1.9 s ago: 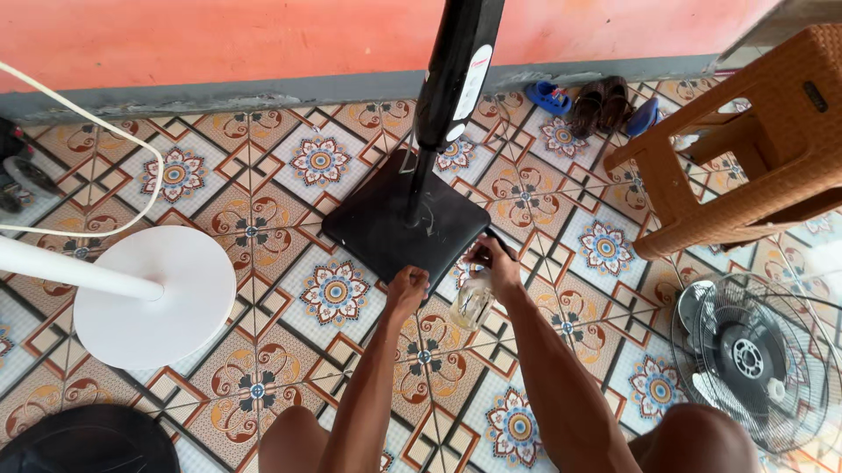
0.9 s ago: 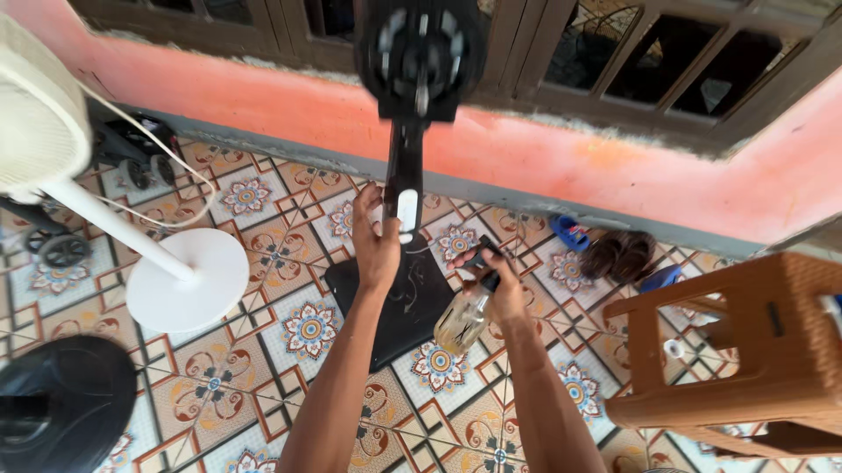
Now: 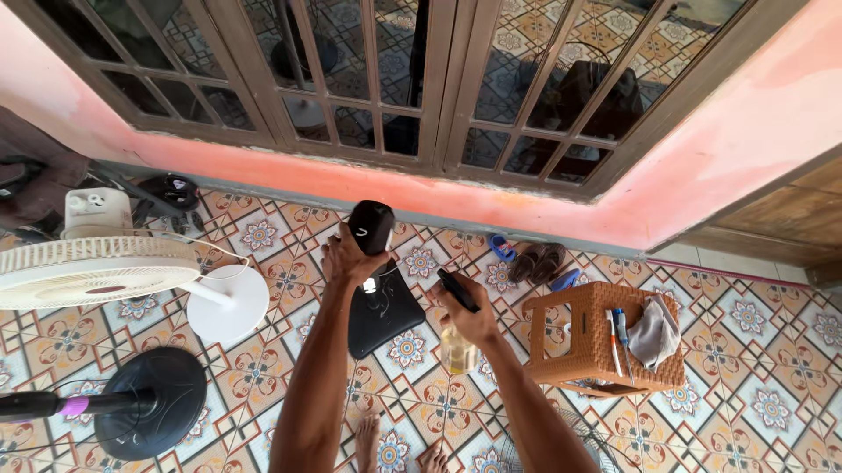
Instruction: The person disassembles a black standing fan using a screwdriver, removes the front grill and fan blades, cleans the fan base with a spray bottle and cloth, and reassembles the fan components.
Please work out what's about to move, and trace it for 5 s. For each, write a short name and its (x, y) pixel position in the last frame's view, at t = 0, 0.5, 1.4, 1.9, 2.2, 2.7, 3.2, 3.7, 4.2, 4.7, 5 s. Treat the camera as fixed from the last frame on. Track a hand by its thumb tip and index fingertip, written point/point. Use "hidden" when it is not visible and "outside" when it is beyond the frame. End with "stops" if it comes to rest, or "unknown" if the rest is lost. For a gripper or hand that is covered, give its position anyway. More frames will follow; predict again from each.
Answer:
clear spray bottle with black nozzle: (458, 339) (455, 337) (400, 364) (399, 353) (399, 354) (441, 358) (539, 354) (623, 329) (650, 304) stops
grey cloth: (654, 331) (654, 331) (654, 331) (654, 331) (654, 331) (654, 331) (654, 331) (654, 331) (654, 331) (647, 335) (686, 353)
black standing fan with square base: (372, 243) (383, 260) (371, 257) (371, 268) (376, 272) (321, 280) stops
left hand: (387, 260)/(346, 227) (368, 291)/(364, 231) (360, 279)/(352, 223) (324, 282)/(318, 283) (349, 314)/(346, 313) (431, 400)/(438, 339) (531, 373)/(539, 340) (603, 339)/(614, 310) (605, 322)/(616, 297) (615, 330)/(615, 309) (610, 333)/(606, 317)
right hand: (436, 290)/(436, 291) (430, 282)/(434, 290) (392, 311)/(394, 319) (383, 326)/(392, 336) (389, 333)/(396, 340) (457, 324)/(457, 323) (538, 345)/(550, 343) (623, 322)/(633, 320) (649, 300)/(662, 296) (643, 352)/(657, 350) (711, 367)/(702, 367)

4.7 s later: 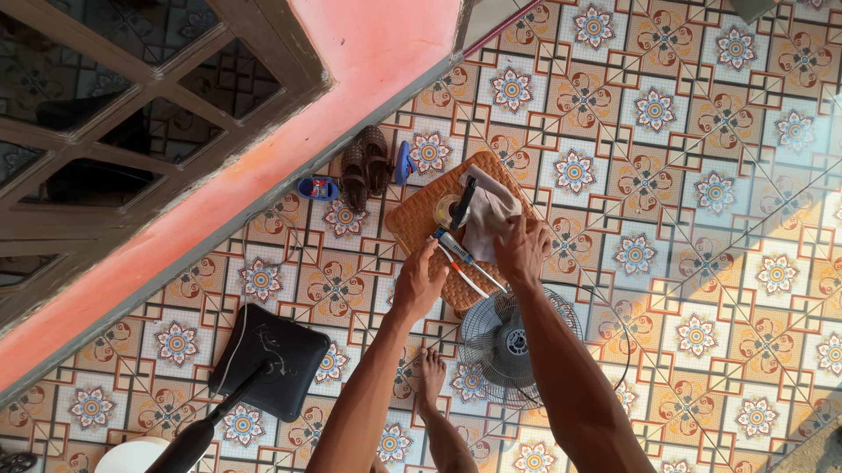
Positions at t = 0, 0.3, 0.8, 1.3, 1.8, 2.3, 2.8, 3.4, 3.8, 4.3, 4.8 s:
grey cloth: (491, 214) (529, 223) (494, 448) outside outside outside outside outside outside outside (194, 462)
black standing fan with square base: (197, 434) (197, 434) (197, 434) (197, 434) (223, 390) (226, 379) (208, 376) (206, 403) (194, 409) (170, 408) (136, 454)
left hand: (446, 268)/(432, 239) (442, 283)/(430, 258) (481, 451)/(468, 382) outside outside outside outside outside outside outside outside
right hand: (497, 241)/(510, 223) (560, 226)/(554, 225) (517, 427)/(507, 396) outside outside outside outside outside outside outside outside/(198, 472)

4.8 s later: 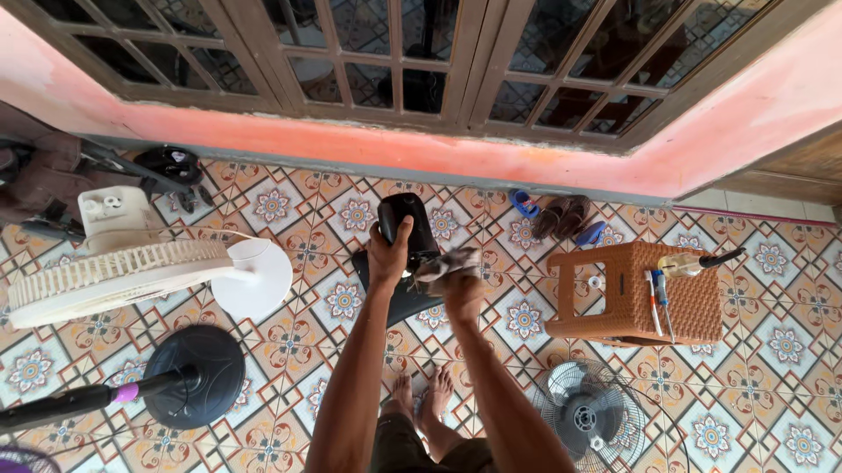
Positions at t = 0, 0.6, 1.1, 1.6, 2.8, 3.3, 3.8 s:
grey cloth: (450, 267) (423, 280) (441, 284) (466, 326) (604, 304) (584, 308) hidden
white and orange toothbrush: (653, 302) (653, 302) (653, 302) (653, 302) (655, 295) (612, 282) (472, 271)
left hand: (409, 224)/(382, 226) (400, 226)/(369, 228) (394, 225)/(377, 221) (456, 300)/(465, 305) (606, 292)/(599, 288) (583, 276)/(583, 285) (411, 202)/(391, 176)
right hand: (453, 267)/(449, 274) (418, 297)/(414, 299) (454, 295)/(440, 288) (483, 344)/(479, 336) (647, 318)/(651, 318) (609, 296)/(593, 295) (481, 289)/(475, 281)

